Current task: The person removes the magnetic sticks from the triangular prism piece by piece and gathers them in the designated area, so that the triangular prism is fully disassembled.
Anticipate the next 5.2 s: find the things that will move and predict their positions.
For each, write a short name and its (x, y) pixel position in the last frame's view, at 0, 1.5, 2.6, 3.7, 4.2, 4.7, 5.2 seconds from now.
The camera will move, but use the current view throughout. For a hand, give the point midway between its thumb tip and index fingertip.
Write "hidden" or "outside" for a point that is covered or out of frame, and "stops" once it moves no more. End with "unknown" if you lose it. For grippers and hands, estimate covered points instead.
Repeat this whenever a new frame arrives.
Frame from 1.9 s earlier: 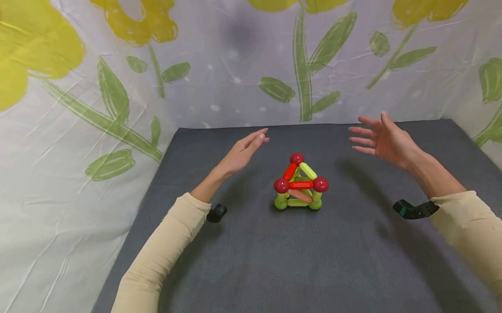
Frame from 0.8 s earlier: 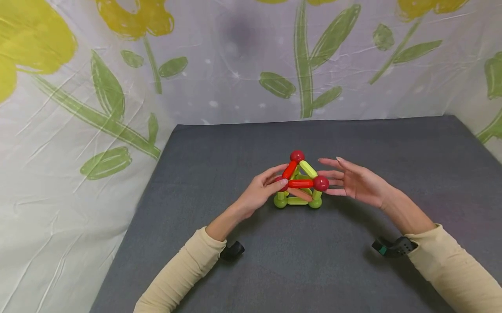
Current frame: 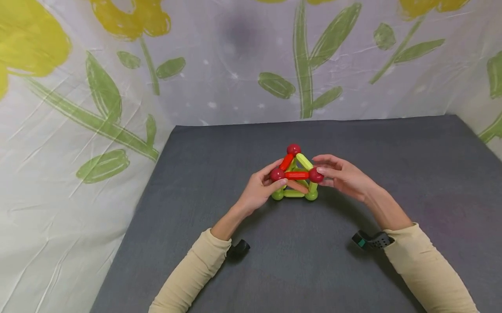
red magnetic ball: (316, 175) (317, 174) (318, 171) (341, 146) (353, 141) (359, 138) (358, 138)
right hand: (308, 166) (307, 174) (309, 167) (335, 144) (345, 140) (348, 137) (348, 136)

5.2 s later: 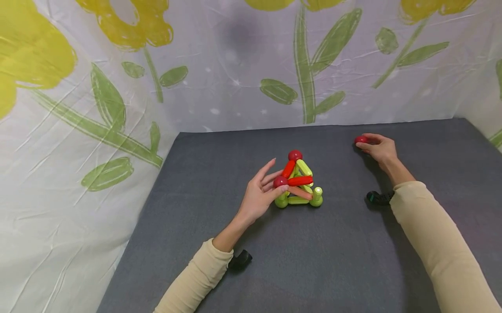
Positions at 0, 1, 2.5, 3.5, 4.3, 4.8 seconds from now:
red magnetic ball: (362, 142) (351, 139) hidden (350, 138) stops
right hand: (352, 140) (343, 135) (341, 136) (314, 167) (301, 161) (294, 165)

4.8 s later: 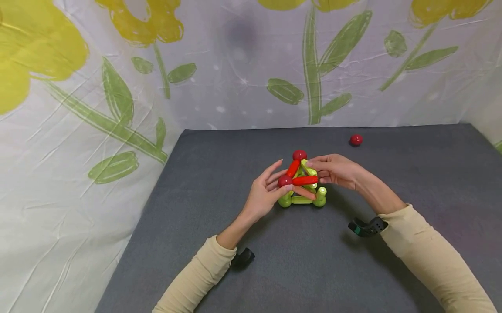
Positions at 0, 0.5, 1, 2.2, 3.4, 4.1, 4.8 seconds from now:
light green magnetic stick: (310, 169) (311, 169) (313, 170) (352, 156) (365, 149) stops
right hand: (299, 165) (301, 165) (303, 167) (345, 151) (362, 147) (364, 148) (367, 142)

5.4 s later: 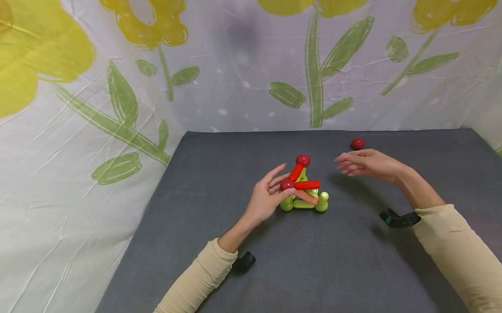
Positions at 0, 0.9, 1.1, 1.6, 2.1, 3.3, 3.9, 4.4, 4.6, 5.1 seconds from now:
red magnetic stick: (307, 185) (307, 185) (305, 186) (305, 187) (303, 185) (329, 160) (344, 154) (361, 154) (364, 153) (369, 155)
right hand: (334, 159) (300, 176) (296, 181) (291, 187) (292, 184) (317, 155) (340, 149) (358, 149) (361, 150) (367, 153)

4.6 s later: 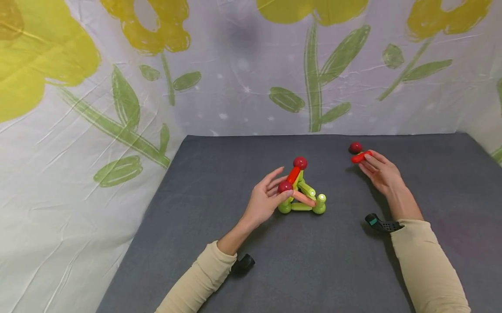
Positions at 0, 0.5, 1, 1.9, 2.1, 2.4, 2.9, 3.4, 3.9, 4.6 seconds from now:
right hand: (359, 154) (365, 156) (365, 158) (369, 160) (369, 160) (369, 159) (361, 146) (342, 145) (314, 149) (295, 157)

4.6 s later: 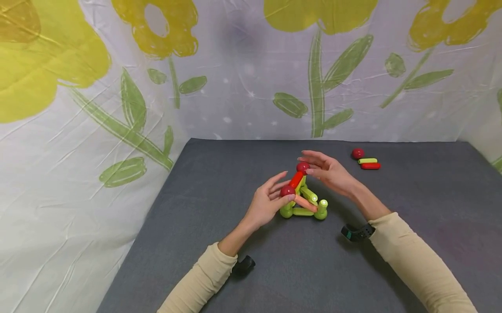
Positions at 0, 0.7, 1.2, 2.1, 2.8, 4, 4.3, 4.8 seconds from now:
red magnetic ball: (303, 168) (303, 168) (304, 168) (311, 160) (328, 154) (376, 147) (379, 149) (372, 152)
right hand: (297, 161) (296, 168) (296, 170) (300, 161) (320, 152) (367, 143) (368, 146) (362, 149)

